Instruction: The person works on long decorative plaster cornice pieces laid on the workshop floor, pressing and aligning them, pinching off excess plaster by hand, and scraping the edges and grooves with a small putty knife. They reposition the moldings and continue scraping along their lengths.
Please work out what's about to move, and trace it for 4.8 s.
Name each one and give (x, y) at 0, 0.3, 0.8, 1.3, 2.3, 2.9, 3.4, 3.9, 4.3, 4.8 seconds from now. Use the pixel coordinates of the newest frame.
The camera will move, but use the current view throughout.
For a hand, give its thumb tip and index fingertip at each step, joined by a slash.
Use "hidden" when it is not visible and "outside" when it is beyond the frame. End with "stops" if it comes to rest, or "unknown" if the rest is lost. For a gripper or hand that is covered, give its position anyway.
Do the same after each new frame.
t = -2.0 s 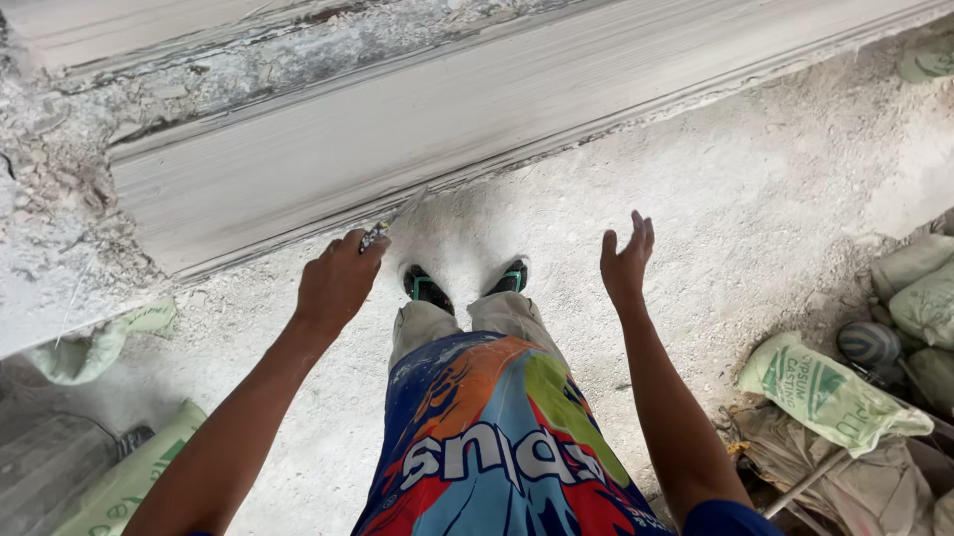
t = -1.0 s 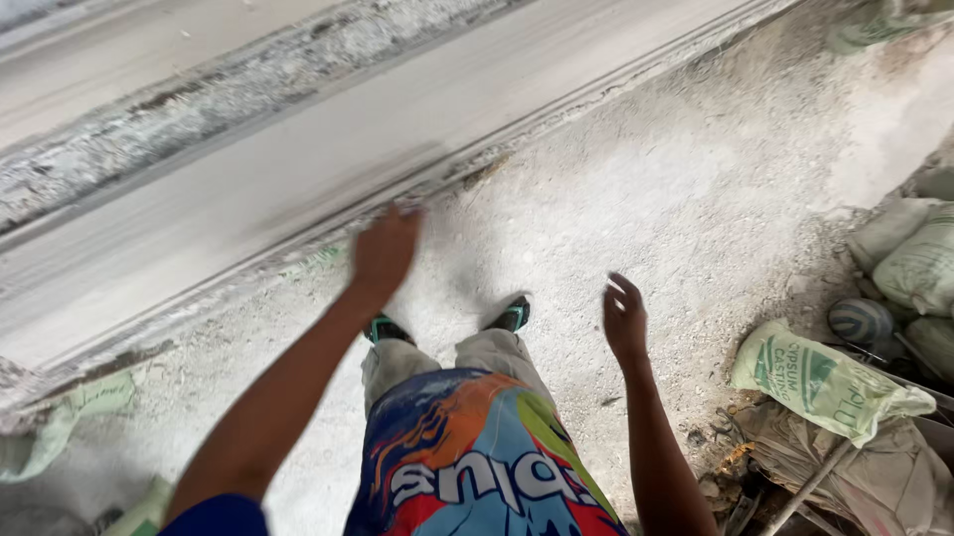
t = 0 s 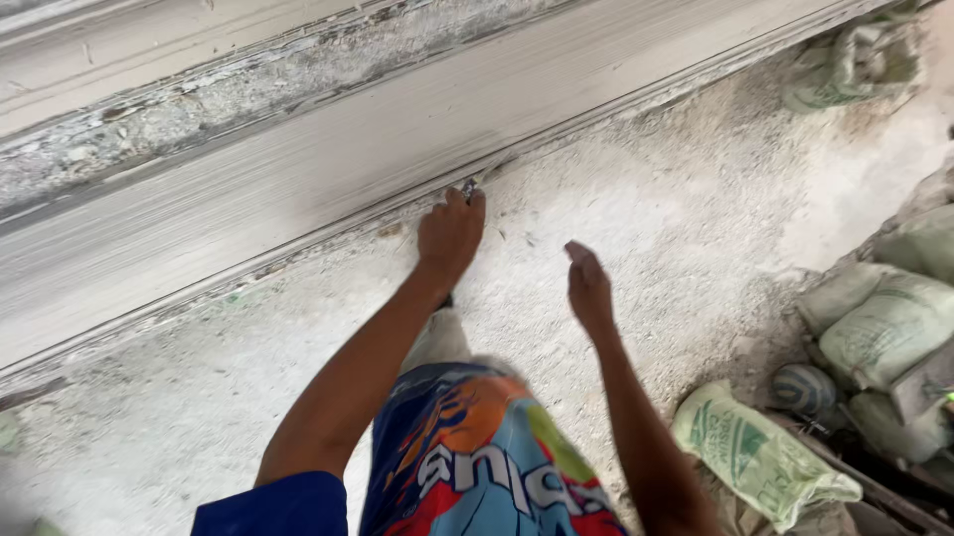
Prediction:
small metal putty knife: (474, 183) (433, 207) (451, 197) (460, 208) (464, 192) (442, 197) (493, 176) (592, 139) (580, 146) (643, 110)
left hand: (471, 211)/(472, 189) (427, 238)/(433, 219) (404, 234)/(437, 201) (434, 231)/(474, 207) (453, 231)/(457, 215) (428, 237)/(435, 223) (489, 209)/(495, 196) (582, 170)/(585, 160) (576, 177)/(574, 168) (642, 141)/(640, 129)
right hand: (574, 266)/(568, 248) (589, 242)/(585, 231) (602, 236)/(595, 222) (616, 249)/(611, 236) (615, 264)/(609, 249) (667, 245)/(656, 233) (696, 205)/(684, 196) (710, 214)/(700, 205) (709, 198)/(697, 189) (751, 180)/(739, 170)

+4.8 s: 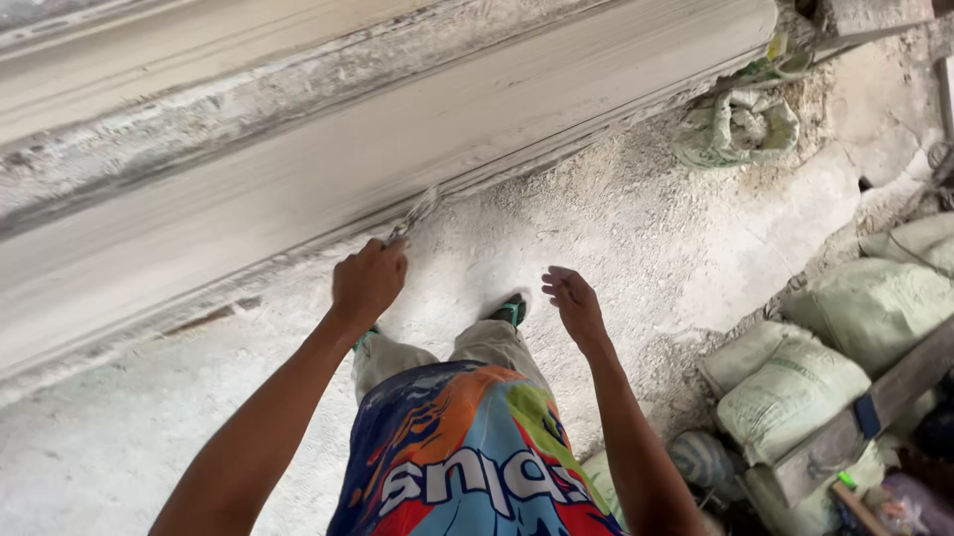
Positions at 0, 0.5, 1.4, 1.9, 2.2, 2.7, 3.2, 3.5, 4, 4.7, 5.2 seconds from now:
small metal putty knife: (410, 220) (494, 177) (585, 161) (659, 121) (647, 132) (717, 95) (684, 134) (463, 371) (400, 468) outside outside
left hand: (407, 254)/(411, 238) (478, 218)/(481, 202) (581, 190)/(584, 179) (656, 150)/(655, 136) (651, 156)/(652, 146) (697, 131)/(698, 125) (676, 161)/(691, 133) (487, 357)/(470, 381) (392, 467)/(412, 458) outside/(32, 459) outside
right hand: (556, 281)/(550, 268) (603, 240)/(593, 232) (628, 202)/(612, 208) (686, 142)/(647, 150) (702, 118)/(664, 123) (743, 94)/(701, 97) (697, 138)/(692, 138) (680, 181)/(672, 181) (429, 296)/(440, 283) (67, 435)/(44, 419) outside

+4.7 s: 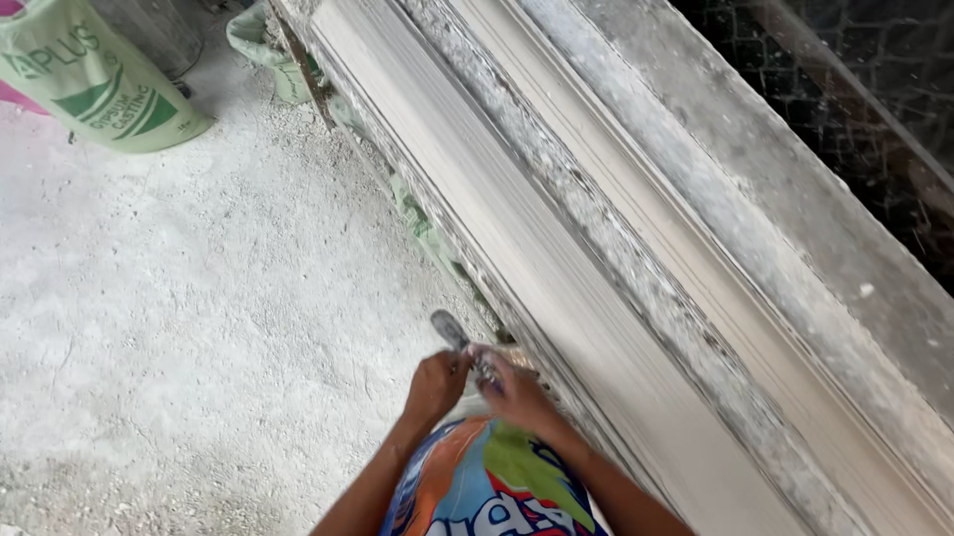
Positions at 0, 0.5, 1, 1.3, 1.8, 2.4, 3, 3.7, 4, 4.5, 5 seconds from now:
small metal putty knife: (456, 338) (463, 132) (415, 89) (457, 143) (421, 93) (417, 66) (486, 141) (425, 77) (394, 35) (426, 77) (487, 182)
left hand: (474, 351)/(462, 368) (437, 121)/(450, 98) (402, 99)/(405, 89) (439, 152)/(436, 151) (401, 85)/(402, 82) (386, 75)/(391, 48) (390, 76)/(395, 50) (390, 73)/(396, 54) (380, 61)/(399, 78) (413, 73)/(428, 86) (466, 166)/(460, 177)
right hand: (484, 389)/(484, 356) (465, 140)/(476, 132) (411, 88)/(419, 88) (440, 125)/(455, 120) (415, 97)/(424, 89) (420, 77)/(421, 99) (481, 138)/(480, 157) (428, 90)/(426, 106) (394, 42)/(407, 66) (542, 307)/(568, 324) (530, 296)/(557, 307)

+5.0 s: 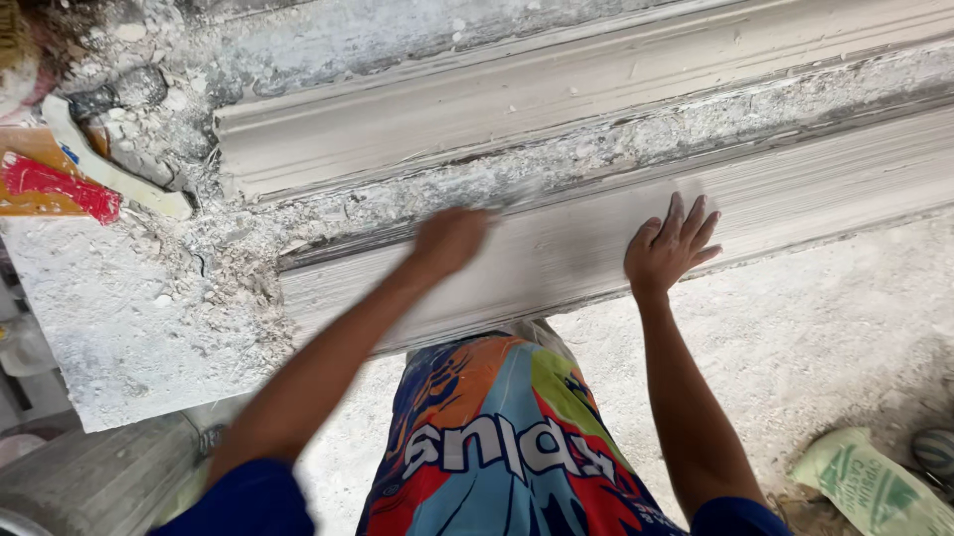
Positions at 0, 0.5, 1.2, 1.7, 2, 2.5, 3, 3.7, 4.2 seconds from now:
small metal putty knife: (505, 207) (573, 193) (630, 194) (417, 248) (686, 182) (479, 216) (502, 204) (587, 191) (845, 139)
left hand: (480, 225)/(481, 232) (556, 205)/(564, 204) (606, 205)/(602, 207) (375, 275)/(410, 257) (664, 189)/(653, 195) (470, 231)/(473, 207) (488, 221)/(486, 218) (571, 209)/(560, 195) (828, 145)/(870, 121)
right hand: (658, 221)/(677, 195) (650, 220)/(667, 187) (659, 222)/(674, 190) (656, 227)/(673, 197) (667, 226)/(699, 195) (659, 234)/(678, 204) (655, 228)/(678, 199) (805, 172)/(826, 155) (831, 169)/(856, 148)

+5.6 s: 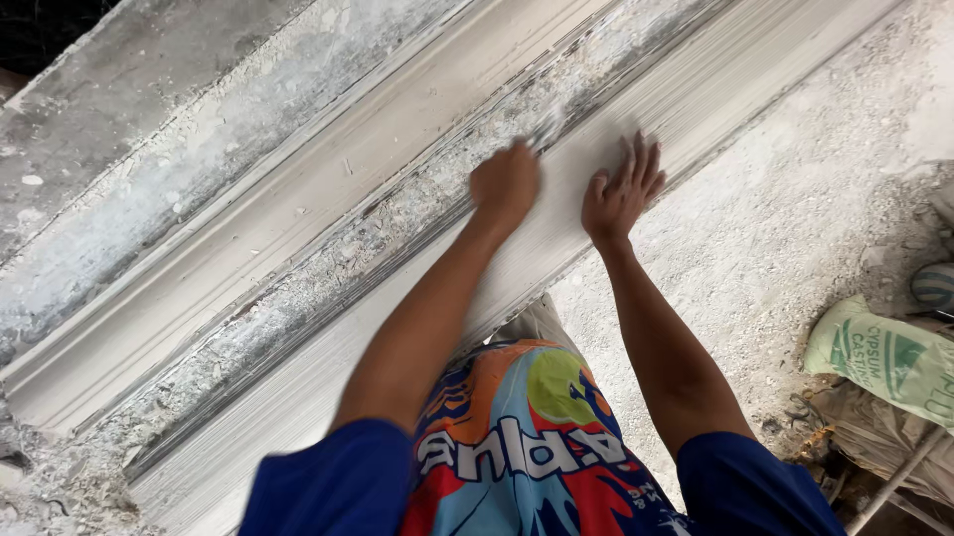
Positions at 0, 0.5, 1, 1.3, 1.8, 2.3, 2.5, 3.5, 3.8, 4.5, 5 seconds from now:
small metal putty knife: (540, 137) (457, 197) (583, 101) (595, 105) (508, 152) outside (557, 113) outside outside outside outside
left hand: (534, 150)/(523, 145) (443, 219)/(434, 211) (577, 123)/(584, 81) (584, 128)/(603, 104) (508, 167)/(498, 148) (713, 17)/(697, 24) (564, 123)/(547, 112) outside/(714, 11) (719, 19)/outside outside outside
right hand: (605, 164)/(624, 124) (591, 164)/(617, 118) (754, 8)/outside outside (763, 9)/outside outside (774, 2)/outside outside outside outside outside

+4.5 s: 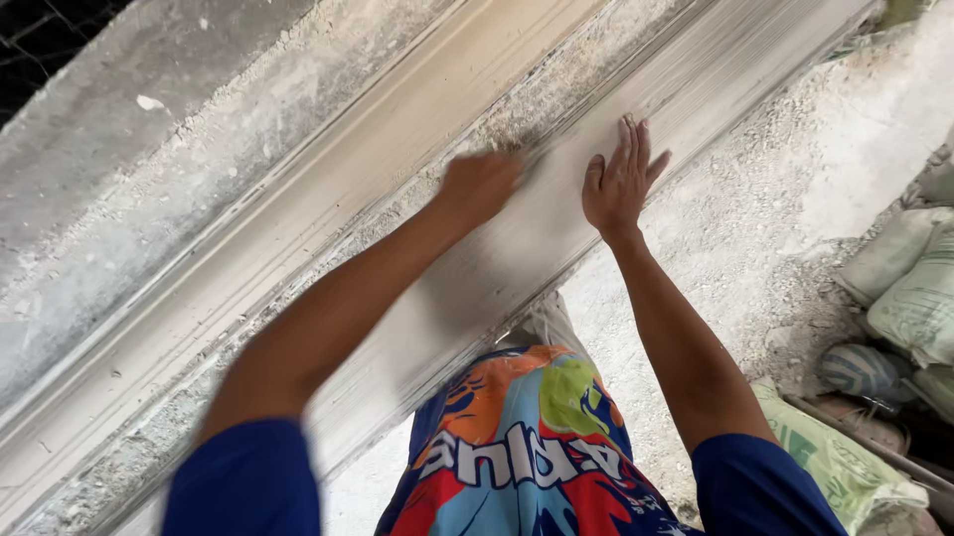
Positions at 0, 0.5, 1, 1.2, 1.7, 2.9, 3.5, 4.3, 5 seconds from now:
small metal putty knife: (529, 153) (614, 80) (464, 191) (577, 92) (406, 240) (664, 42) (698, 9) (627, 55) (543, 119)
left hand: (528, 175)/(536, 149) (598, 102)/(588, 108) (461, 214)/(450, 189) (568, 110)/(559, 100) (408, 248)/(394, 225) (640, 61)/(635, 68) (686, 24)/(671, 28) (628, 68)/(621, 48) (559, 123)/(542, 106)
right hand: (597, 137)/(625, 93) (590, 142)/(622, 93) outside outside outside outside outside outside outside

